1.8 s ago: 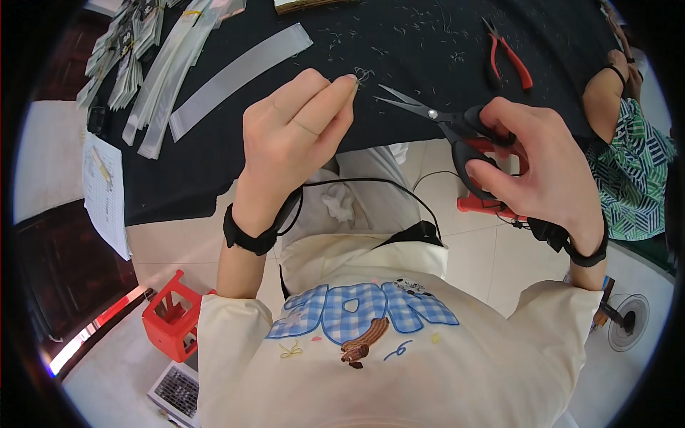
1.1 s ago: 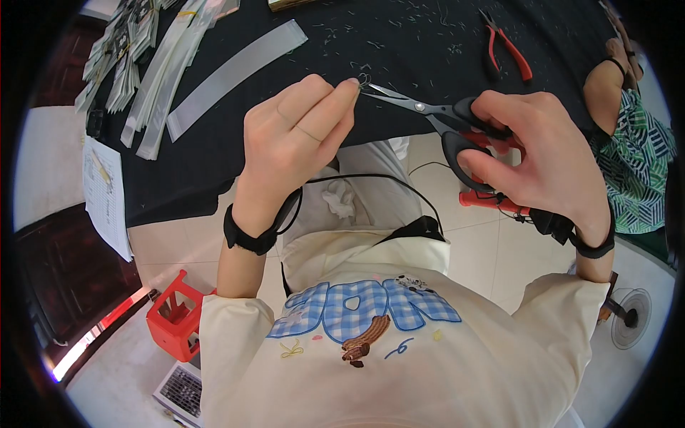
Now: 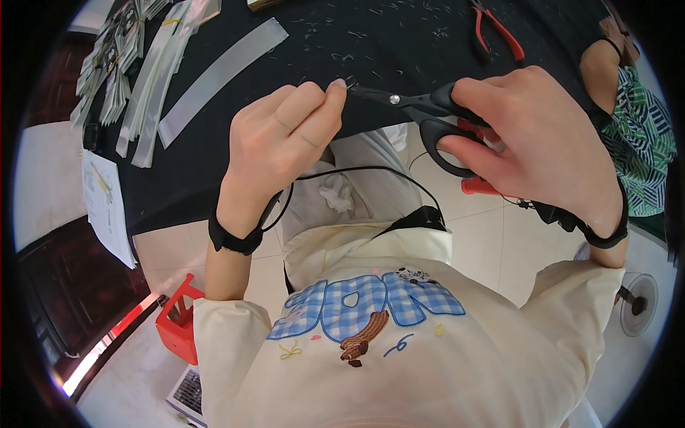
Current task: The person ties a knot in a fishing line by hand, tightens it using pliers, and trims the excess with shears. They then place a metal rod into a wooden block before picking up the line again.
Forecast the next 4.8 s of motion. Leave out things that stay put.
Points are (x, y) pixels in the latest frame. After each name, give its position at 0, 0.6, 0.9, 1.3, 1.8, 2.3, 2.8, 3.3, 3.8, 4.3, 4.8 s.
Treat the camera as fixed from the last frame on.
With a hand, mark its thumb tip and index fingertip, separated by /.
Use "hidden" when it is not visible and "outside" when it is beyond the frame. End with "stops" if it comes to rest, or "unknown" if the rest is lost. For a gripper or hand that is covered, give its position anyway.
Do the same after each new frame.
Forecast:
black-handled scissors: (408, 104) (401, 106) (400, 111) (397, 115) (425, 94) (437, 113) (435, 127) (428, 127) (424, 128) (423, 128) (420, 124)
green fishing line with hooks: (347, 86) (344, 88) (344, 91) (338, 93) (332, 117) (312, 81) (324, 96) (326, 100) (327, 102) (328, 100) (328, 95)
left hand: (322, 108)/(340, 89) (319, 108)/(337, 93) (318, 112)/(337, 94) (314, 111)/(334, 93) (287, 127)/(319, 117) (291, 101)/(302, 82) (303, 100)/(309, 97) (311, 102)/(315, 107) (312, 107)/(315, 111) (312, 106)/(316, 111) (315, 95)/(324, 101)
right hand: (457, 142)/(477, 118) (452, 145)/(477, 126) (451, 152)/(477, 129) (465, 160)/(481, 139) (469, 139)/(484, 118) (464, 163)/(486, 133) (463, 169)/(476, 122) (458, 172)/(466, 122) (454, 172)/(463, 127) (455, 171)/(463, 127) (453, 165)/(462, 130)

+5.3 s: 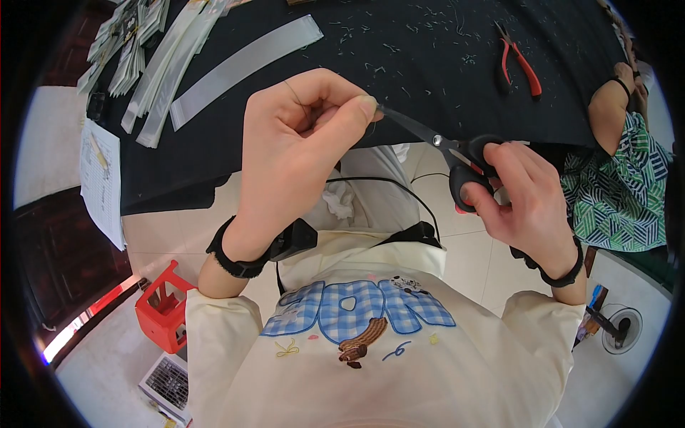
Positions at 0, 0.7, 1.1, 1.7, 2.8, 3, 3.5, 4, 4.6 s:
black-handled scissors: (447, 147) (446, 145) (445, 145) (447, 144) (435, 139) (433, 139) (433, 140) (433, 140) (471, 70)
green fishing line with hooks: (378, 108) (378, 107) (378, 108) (376, 107) (374, 98) (374, 96) (373, 97) (374, 94) (375, 90)
right hand: (470, 190)/(485, 160) (466, 187)/(482, 161) (465, 188)/(481, 162) (464, 186)/(483, 161) (453, 184)/(472, 163) (452, 184)/(473, 165) (452, 184)/(474, 167) (452, 184)/(474, 169) (483, 109)/(501, 100)

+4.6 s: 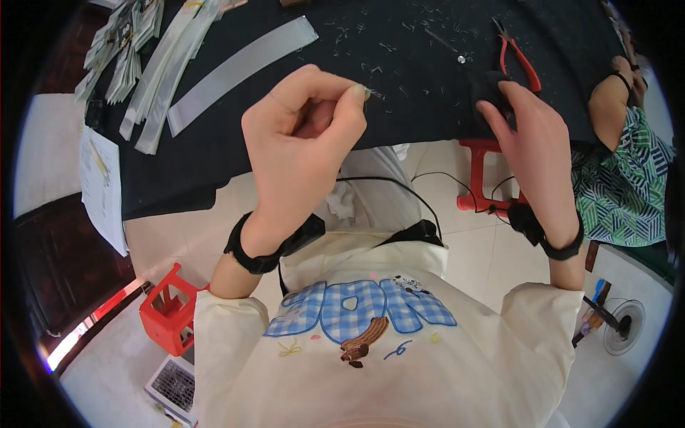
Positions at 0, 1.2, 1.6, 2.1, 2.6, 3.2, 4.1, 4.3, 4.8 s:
black-handled scissors: (469, 68) (457, 42) stops
green fishing line with hooks: (370, 93) (381, 110) (387, 120) (367, 101) (373, 92) outside hidden hidden hidden
left hand: (357, 98)/(358, 105) (369, 102)/(376, 113) (372, 119)/(378, 126) (359, 121)/(356, 111) (348, 126)/(358, 102) outside outside outside outside
right hand: (482, 108)/(500, 98) (405, 120)/(401, 104) (415, 123)/(407, 111) (415, 116)/(407, 103) (390, 99)/(379, 95) outside unknown

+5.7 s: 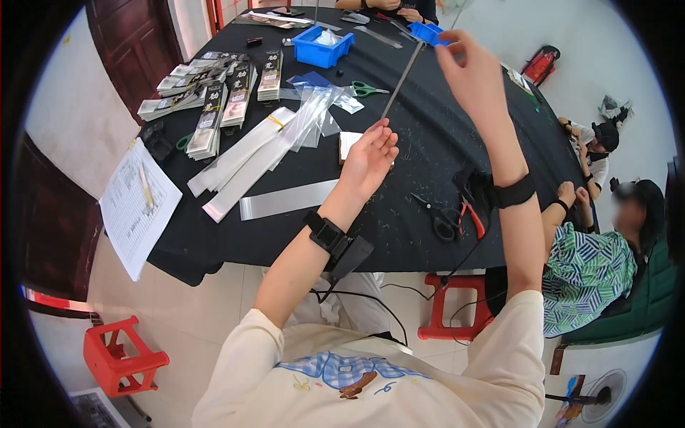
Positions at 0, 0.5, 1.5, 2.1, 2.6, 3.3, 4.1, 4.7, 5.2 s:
right hand: (440, 49)/(440, 40) (296, 223)/(303, 214) (426, 52)/(426, 54) (426, 52)/(425, 53) (426, 52)/(425, 54) (425, 52)/(424, 52) (424, 58)/(424, 56) stops

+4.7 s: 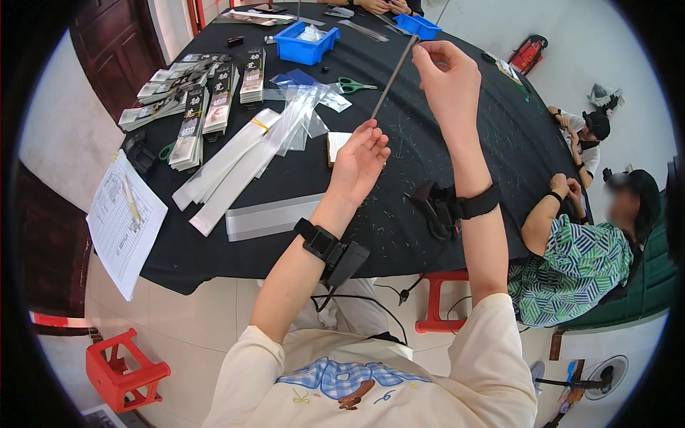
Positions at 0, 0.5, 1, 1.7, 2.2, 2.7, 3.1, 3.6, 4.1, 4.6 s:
green fishing line with hooks: (399, 89) (399, 89) (402, 87) (409, 90) (397, 160) (375, 193) (378, 201) (375, 205) (386, 204) (429, 201)
right hand: (419, 49)/(419, 49) (417, 53)/(417, 52) (427, 40)/(428, 43) (425, 37)/(423, 40) (436, 122)/(430, 124) (431, 197)/(426, 196) (431, 214)/(428, 214) (430, 214)/(427, 214) (439, 211)/(438, 212) (483, 172)/(477, 168)

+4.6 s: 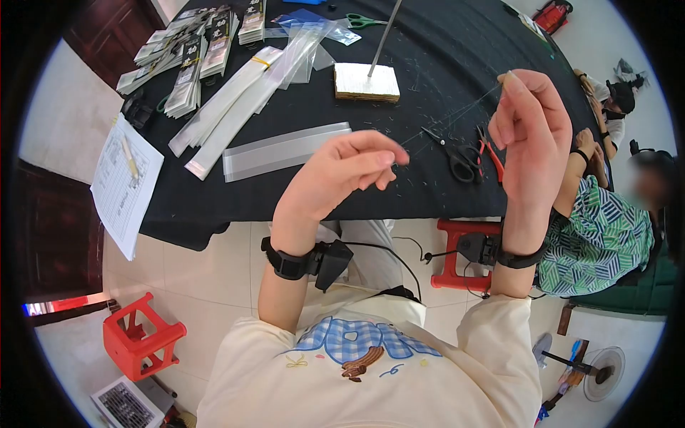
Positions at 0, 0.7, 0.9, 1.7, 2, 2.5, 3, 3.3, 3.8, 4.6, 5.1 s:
black-handled scissors: (451, 150) (451, 150) (451, 150) (451, 150) (451, 150) (451, 150) (451, 150) (452, 149) (453, 148) (469, 172) (466, 177)
green fishing line with hooks: (449, 118) (411, 136) (410, 130) (422, 151) (420, 153) (419, 152) (416, 151) (411, 151) (412, 144) (409, 145) (416, 163)
left hand: (386, 153)/(398, 153) (328, 225)/(350, 234) (301, 125)/(310, 76) (407, 165)/(412, 149) (402, 162)/(408, 152) (404, 161)/(410, 156) (405, 164)/(407, 160) (403, 159)/(403, 160) (402, 150)/(404, 150) (408, 149)/(406, 150) (412, 167)/(409, 167)
right hand: (515, 82)/(507, 79) (440, 105)/(436, 107) (445, 120)/(440, 122) (436, 147)/(432, 153) (432, 149)/(429, 158) (431, 150)/(426, 157) (428, 148)/(422, 156) (421, 147)/(413, 154) (469, 158)/(470, 149) (471, 195)/(481, 167) (481, 198)/(489, 168)

